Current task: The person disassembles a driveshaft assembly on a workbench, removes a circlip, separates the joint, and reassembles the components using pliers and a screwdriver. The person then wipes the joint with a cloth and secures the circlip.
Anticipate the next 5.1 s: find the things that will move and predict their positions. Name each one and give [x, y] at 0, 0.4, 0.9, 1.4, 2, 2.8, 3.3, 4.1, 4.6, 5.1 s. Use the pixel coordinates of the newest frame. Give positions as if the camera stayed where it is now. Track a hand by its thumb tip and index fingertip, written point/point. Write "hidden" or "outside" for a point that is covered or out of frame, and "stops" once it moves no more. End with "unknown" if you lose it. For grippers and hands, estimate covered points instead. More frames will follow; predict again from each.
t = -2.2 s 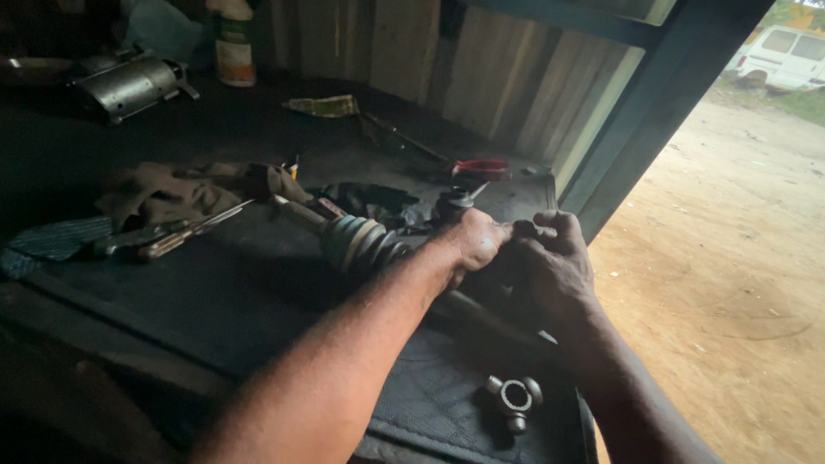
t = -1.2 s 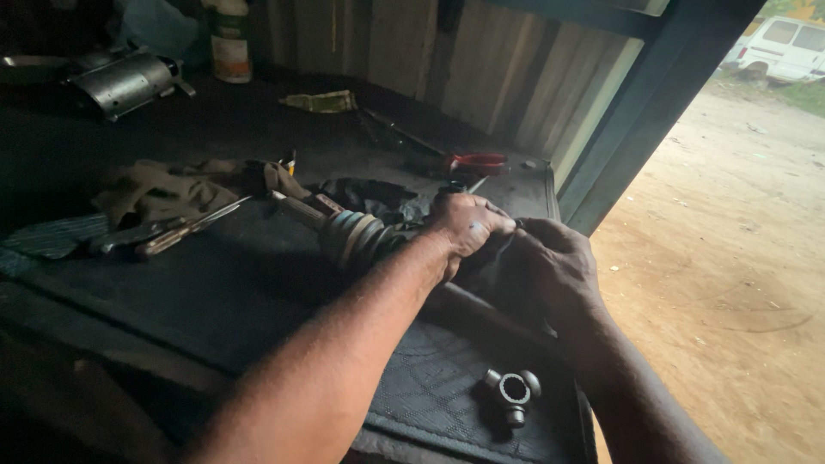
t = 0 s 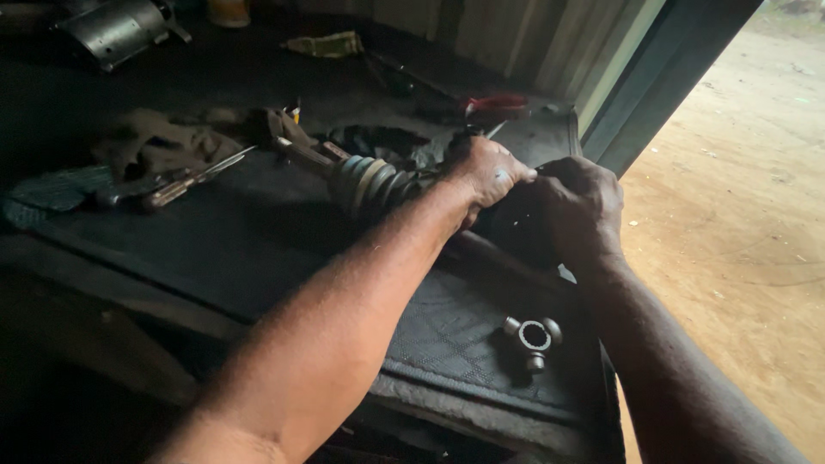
black wiping cloth: [525, 215] [523, 213] [524, 214] [523, 213] [536, 211] [510, 198] [501, 202] [519, 204] [531, 209] [530, 211]
left hand: [532, 174]/[522, 180] [538, 166]/[530, 164] [533, 178]/[523, 176] [522, 175]/[517, 173] [516, 163]/[515, 165] [509, 179]/[507, 185] [492, 169]/[486, 175] [523, 161]/[520, 163] [525, 170]/[524, 166] [522, 170]/[520, 174]
right hand: [540, 180]/[543, 173] [547, 175]/[543, 163] [534, 179]/[533, 169] [531, 173]/[530, 158] [560, 181]/[548, 175] [511, 195]/[507, 170] [504, 223]/[491, 218] [532, 176]/[530, 164] [534, 184]/[548, 155] [519, 180]/[532, 175]

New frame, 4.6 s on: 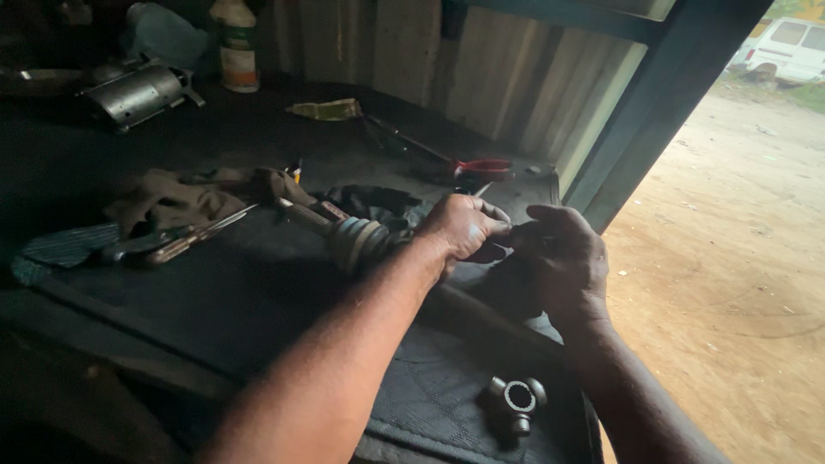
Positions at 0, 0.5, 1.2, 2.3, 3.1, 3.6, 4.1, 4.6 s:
black wiping cloth: [518, 264] [517, 266] [502, 270] [519, 261] [537, 240] [540, 239] [524, 249] [558, 243]
left hand: [511, 227]/[511, 223] [509, 226]/[508, 229] [504, 227]/[499, 231] [502, 177]/[497, 195] [493, 252]/[492, 240] [468, 223]/[463, 218] [505, 255]/[524, 237] [485, 220]/[499, 216]
right hand: [520, 241]/[532, 214] [506, 237]/[518, 232] [508, 241]/[516, 235] [517, 234]/[527, 232] [508, 244]/[548, 216] [520, 242]/[556, 211] [524, 242]/[542, 220] [542, 238]/[548, 227]

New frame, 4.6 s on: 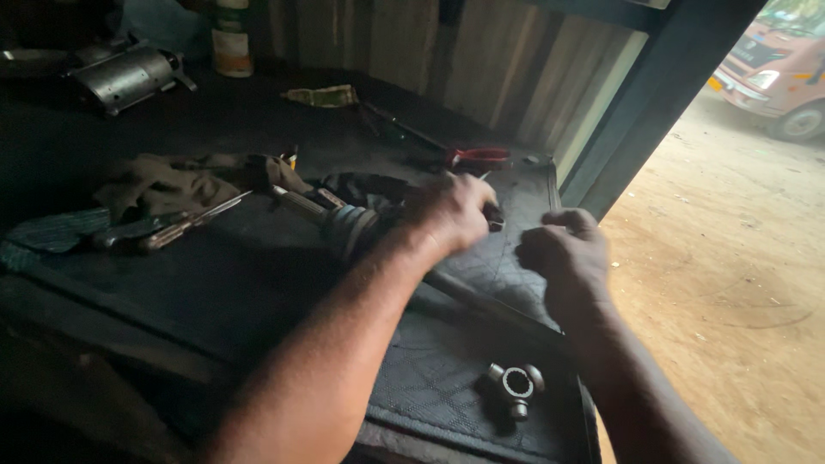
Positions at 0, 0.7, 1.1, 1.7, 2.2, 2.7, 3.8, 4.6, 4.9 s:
black wiping cloth: [554, 233] [488, 149] [534, 182] [721, 361] [602, 372] [607, 341] [577, 314] [629, 349] [605, 312]
left hand: [482, 210]/[496, 205] [488, 161]/[479, 158] [518, 200]/[533, 143] [506, 207]/[499, 217] [496, 200]/[490, 211] [496, 200]/[491, 210] [507, 202]/[500, 209] [504, 200]/[497, 211] [497, 205]/[491, 214]
right hand: [538, 228]/[545, 217] [597, 204]/[584, 203] [505, 226]/[569, 169] [699, 363]/[687, 344] [621, 347]/[603, 356] [604, 330]/[607, 334] [608, 306]/[584, 283] [603, 328]/[614, 348] [584, 308]/[596, 318]

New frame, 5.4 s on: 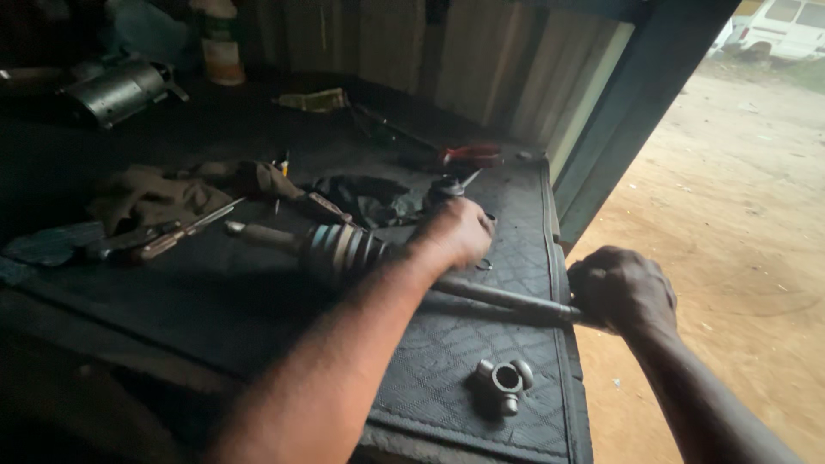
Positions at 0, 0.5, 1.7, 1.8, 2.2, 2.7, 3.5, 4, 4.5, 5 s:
black wiping cloth: [584, 286] [582, 287] [535, 279] [529, 282] [527, 283] [529, 286] [533, 287] [531, 281] stops
small metal circlip: [485, 264] hidden [508, 236] [512, 247] [521, 245] [513, 246] hidden hidden hidden hidden
left hand: [480, 235]/[485, 232] [481, 258]/[483, 250] [505, 233]/[501, 235] [509, 240]/[508, 244] [513, 242]/[506, 250] [513, 237]/[506, 247] [511, 259]/[511, 268] [519, 247]/[505, 259] [524, 256]/[505, 264] [524, 254]/[510, 264]
right hand: [582, 275]/[573, 275] [580, 269]/[575, 271] [523, 261]/[516, 247] [523, 261]/[515, 251] [520, 252]/[516, 257] [522, 258]/[517, 255] [525, 259]/[525, 256] [520, 263]/[521, 258] [516, 267]/[527, 264] [517, 262]/[530, 254]

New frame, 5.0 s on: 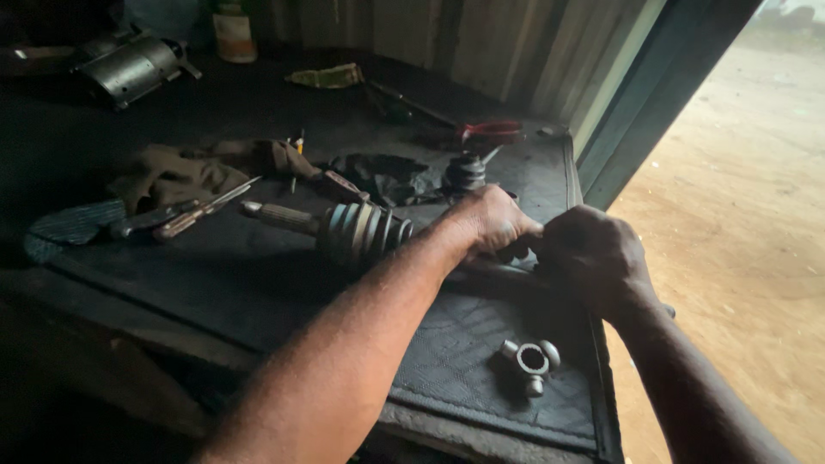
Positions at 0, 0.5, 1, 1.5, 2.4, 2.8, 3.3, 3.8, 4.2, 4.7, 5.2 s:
three-pronged metal tripod joint: [531, 360] [531, 360] [531, 360] [531, 360] [531, 360] [531, 360] [531, 360] [531, 360] [527, 364] [694, 326] [678, 314]
black wiping cloth: [552, 260] [551, 261] [550, 260] [559, 261] [551, 248] [555, 250] [553, 233] [557, 250] stops
small metal circlip: hidden hidden hidden [531, 224] [533, 213] [538, 200] [545, 182] [543, 203] [541, 218] stops
left hand: [545, 234]/[530, 244] [542, 235]/[530, 243] [541, 231]/[532, 241] [525, 225]/[517, 238] [528, 235]/[529, 232] [531, 233]/[529, 230] [532, 181]/[536, 193] [536, 223]/[541, 225] [533, 218]/[534, 229] stops
right hand: [538, 242]/[551, 234] [536, 245]/[547, 237] [547, 225]/[541, 241] [567, 233]/[553, 216] [551, 240]/[549, 214] [566, 227]/[559, 214] [587, 222]/[568, 193] [582, 288]/[600, 254] [510, 393]/[510, 354] [717, 330]/[706, 310] [691, 317]/[673, 295]

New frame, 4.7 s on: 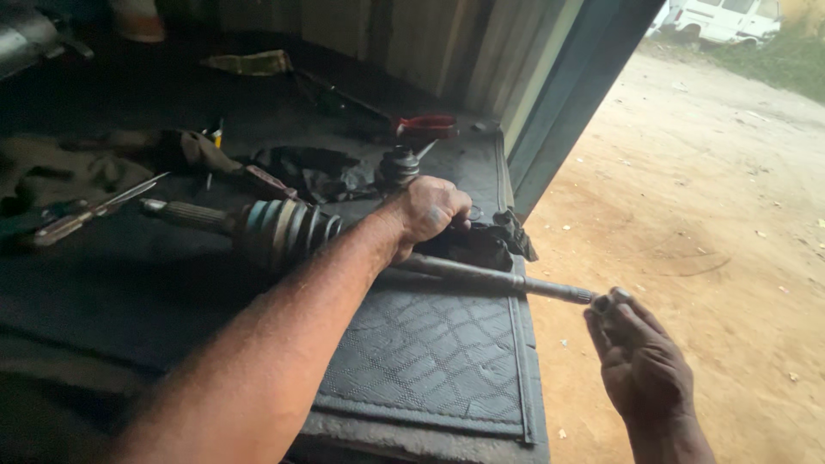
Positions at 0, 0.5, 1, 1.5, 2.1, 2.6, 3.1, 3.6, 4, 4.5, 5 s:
driveshaft with ribbed rubber boot: [412, 262] [412, 262] [412, 262] [412, 262] [412, 262] [412, 262] [412, 262] [412, 262] [410, 262] [407, 281] [419, 299]
three-pronged metal tripod joint: [610, 307] [597, 297] [591, 296] [591, 296] [593, 297] [589, 297] [587, 299] [579, 298] [587, 306] [615, 401] [589, 387]
left hand: [469, 209]/[470, 223] [470, 210]/[470, 221] [472, 211]/[470, 222] [473, 210]/[471, 222] [474, 212]/[473, 226] [468, 210]/[469, 222] [469, 212]/[469, 224] [463, 213]/[464, 225] [460, 210]/[464, 221] [478, 208]/[470, 208] [448, 220]/[436, 210]
right hand: [628, 309]/[619, 292] [607, 299]/[592, 279] [600, 296]/[584, 280] [601, 295]/[586, 277] [671, 230]/[591, 229] [691, 237]/[603, 235] [720, 245]/[636, 250] [659, 256]/[589, 259] [562, 309]/[553, 313] [583, 409]/[578, 418] [555, 403]/[560, 412]

